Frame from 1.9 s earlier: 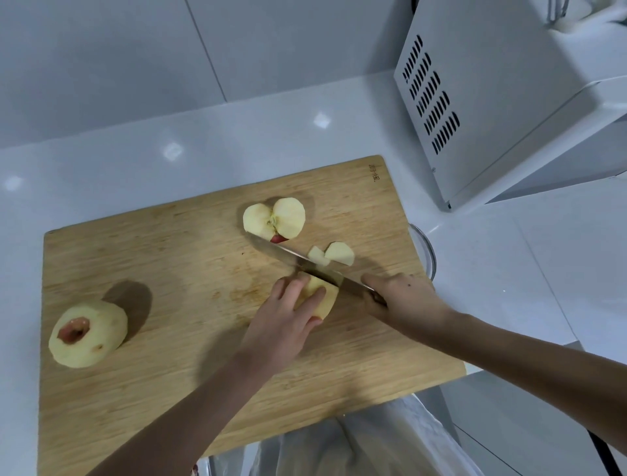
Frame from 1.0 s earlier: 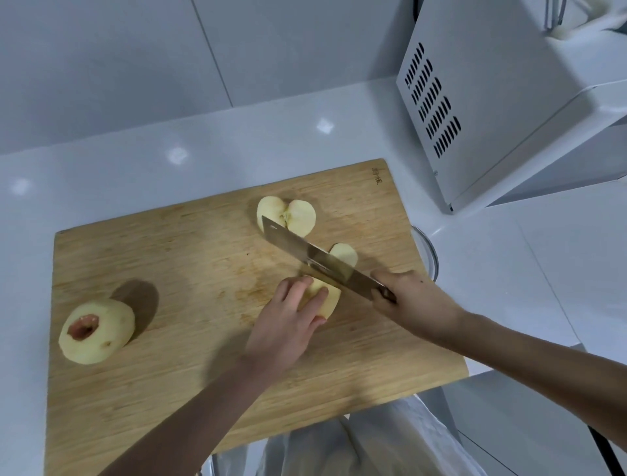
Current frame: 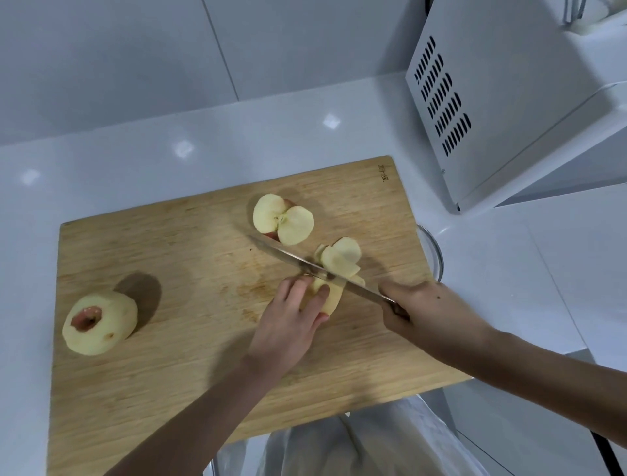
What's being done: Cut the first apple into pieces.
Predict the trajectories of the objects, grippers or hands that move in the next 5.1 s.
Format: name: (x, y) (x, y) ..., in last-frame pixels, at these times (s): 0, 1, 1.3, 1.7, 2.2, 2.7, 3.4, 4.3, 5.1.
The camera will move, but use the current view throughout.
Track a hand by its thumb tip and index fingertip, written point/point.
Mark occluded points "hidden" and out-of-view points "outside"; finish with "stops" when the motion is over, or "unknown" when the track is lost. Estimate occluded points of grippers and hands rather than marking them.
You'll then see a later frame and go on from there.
steel cleaver with wooden handle: (326, 274) (341, 256) (349, 263) (324, 258) (372, 267) (372, 280) (365, 247) (347, 253) (347, 221)
peeled apple half: (326, 296) (333, 278) (327, 281) (329, 284) (331, 287) (331, 287) (331, 287) (300, 284) (318, 259)
peeled apple half with red skin patch: (283, 219) (283, 219) (283, 219) (283, 219) (283, 219) (283, 219) (281, 216) (210, 244) (210, 244)
pile of thin apple slices: (340, 257) (340, 257) (340, 257) (340, 257) (378, 236) (348, 238) (348, 238) (352, 235) (362, 205)
left hand: (323, 315)/(322, 286) (329, 301)/(328, 274) (329, 292)/(318, 285) (390, 293)/(396, 280) (370, 237)/(378, 220) (311, 173)/(312, 173) (291, 238)/(273, 196) (319, 289)/(277, 259) (333, 271)/(300, 232)
right hand: (386, 303)/(398, 311) (400, 282)/(409, 289) (434, 297)/(432, 285) (428, 303)/(432, 280) (442, 291)/(442, 279) (449, 307)/(459, 298) (418, 284)/(440, 296) (395, 278)/(411, 290) (392, 246)/(412, 254)

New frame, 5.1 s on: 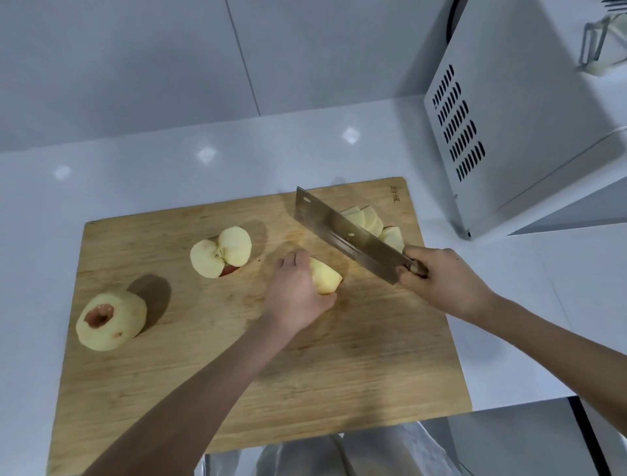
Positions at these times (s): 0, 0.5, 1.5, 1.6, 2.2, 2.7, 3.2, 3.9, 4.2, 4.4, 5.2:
steel cleaver with wooden handle: (355, 240) (343, 259) (341, 257) (340, 258) (333, 258) (325, 261) (327, 258) (319, 260) (320, 261) (318, 263) (317, 265)
peeled apple half: (322, 276) (327, 278) (328, 278) (329, 279) (328, 281) (327, 282) (326, 283) (324, 284) (324, 286) stops
left hand: (337, 288)/(308, 247) (328, 288)/(315, 268) (322, 293)/(321, 273) (322, 293)/(321, 273) (320, 296)/(321, 275) (322, 294)/(322, 273) (320, 298)/(316, 278) (322, 296)/(317, 278) (322, 297)/(314, 280) (323, 292)/(314, 278) (321, 297)/(311, 283)
right hand: (398, 269)/(417, 278) (395, 289)/(411, 296) (391, 290)/(406, 299) (390, 291)/(409, 301) (378, 289)/(386, 298) (376, 293)/(383, 301) (380, 293)/(393, 302) (361, 289)/(365, 300) (375, 293)/(387, 307) (374, 295)/(386, 307) (371, 299)/(379, 311)

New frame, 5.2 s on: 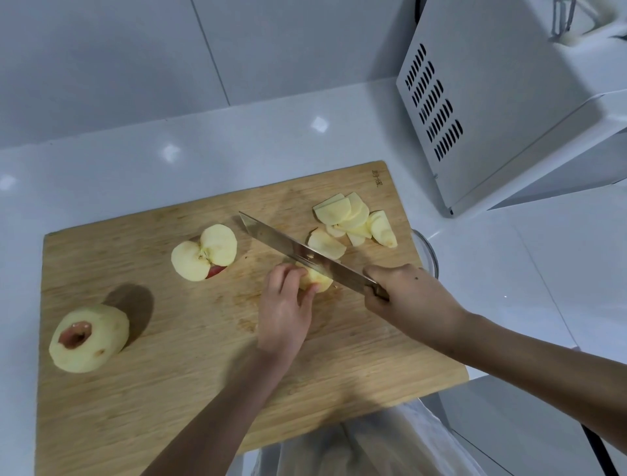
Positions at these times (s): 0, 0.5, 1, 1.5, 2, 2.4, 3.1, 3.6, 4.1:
steel cleaver with wooden handle: (310, 256) (311, 245) (302, 261) (297, 256) (301, 262) (294, 263) (300, 254) (301, 262) (298, 261)
right hand: (367, 284)/(378, 296) (355, 278)/(362, 288) (361, 290)/(372, 302) (343, 282)/(345, 286) (357, 290)/(370, 305) (346, 289)/(352, 297) (354, 287)/(362, 301) (356, 291)/(361, 300) (354, 294)/(361, 306)

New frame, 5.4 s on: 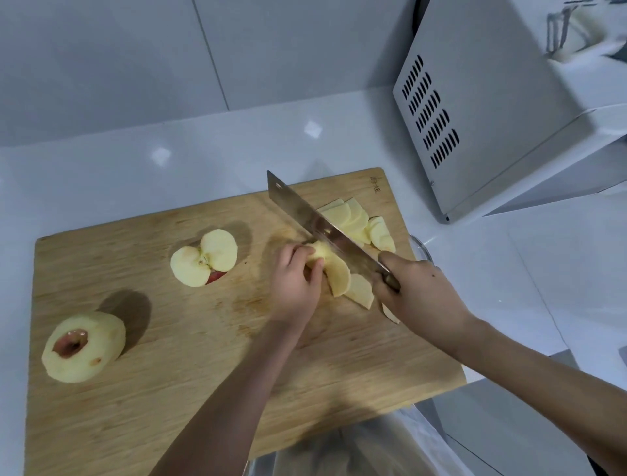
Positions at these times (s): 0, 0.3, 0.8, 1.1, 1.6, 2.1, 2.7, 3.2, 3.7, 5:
steel cleaver with wooden handle: (327, 231) (351, 240) (371, 230) (362, 244) (368, 260) (407, 241) (410, 202) (362, 208) (287, 224) (276, 248)
peeled apple half with red skin patch: (204, 258) (204, 258) (204, 258) (204, 258) (204, 258) (204, 258) (204, 258) (213, 248) (227, 272) (232, 298)
pile of thin apple slices: (354, 226) (354, 226) (354, 226) (354, 226) (354, 218) (339, 240) (344, 238) (336, 241) stops
left hand: (318, 261)/(311, 252) (356, 298)/(349, 259) (333, 246)/(328, 235) (334, 207)/(332, 205) (367, 240)/(375, 226) (269, 180)/(274, 182) (383, 289)/(400, 269) (233, 243)/(203, 233) (237, 264)/(205, 250) (252, 275)/(249, 269)
right hand: (377, 276)/(389, 287) (398, 292)/(418, 285) (408, 277)/(429, 288) (430, 290)/(437, 279) (441, 283)/(436, 268) (459, 287)/(483, 294) (448, 258)/(470, 264) (405, 256)/(436, 264) (326, 269)/(326, 277) (312, 293)/(321, 304)

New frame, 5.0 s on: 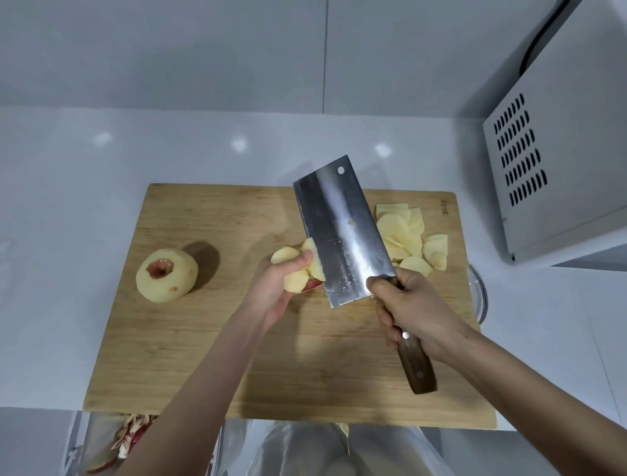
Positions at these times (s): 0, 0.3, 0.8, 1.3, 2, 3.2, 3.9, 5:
steel cleaver with wooden handle: (345, 236) (345, 236) (352, 232) (350, 238) (356, 241) (314, 265) (309, 257) (341, 207)
peeled apple half with red skin patch: (299, 266) (299, 268) (306, 258) (312, 263) (312, 264) (321, 258) (328, 257) (313, 252)
left hand: (315, 255)/(313, 249) (315, 256)/(313, 248) (322, 249)/(320, 244) (328, 256)/(326, 252) (309, 243)/(340, 238) (334, 265)/(319, 252) (338, 261)/(323, 247) (324, 249)/(315, 231)
right hand: (366, 285)/(372, 296) (365, 286)/(373, 298) (367, 282)/(373, 295) (367, 286)/(377, 303) (379, 275)/(404, 294) (381, 303)/(387, 312) (376, 305)/(381, 309) (380, 274)/(388, 292)

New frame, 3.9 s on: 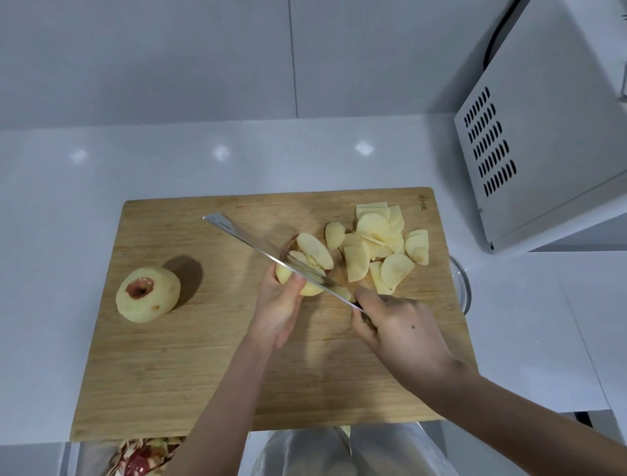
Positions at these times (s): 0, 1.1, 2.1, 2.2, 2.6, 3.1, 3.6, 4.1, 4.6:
steel cleaver with wooden handle: (289, 264) (315, 212) (347, 258) (347, 255) (343, 264) (335, 267) (311, 294) (152, 430) (216, 331)
peeled apple half with red skin patch: (305, 264) (287, 260) (291, 281) (293, 277) (293, 286) (287, 289) (268, 322) outside (149, 395)
left hand: (318, 266)/(305, 252) (303, 255)/(296, 237) (305, 271)/(307, 259) (308, 265)/(304, 258) (305, 273)/(305, 265) (299, 270)/(302, 268) (279, 292)/(285, 307) (119, 454)/(112, 472) (110, 373)/(148, 363)
right hand: (359, 306)/(363, 310) (359, 276)/(366, 294) (375, 299)/(385, 308) (372, 300)/(383, 311) (369, 307)/(380, 317) (350, 310)/(358, 322) (343, 330)/(354, 339) (209, 437)/(215, 440) (267, 355)/(277, 361)

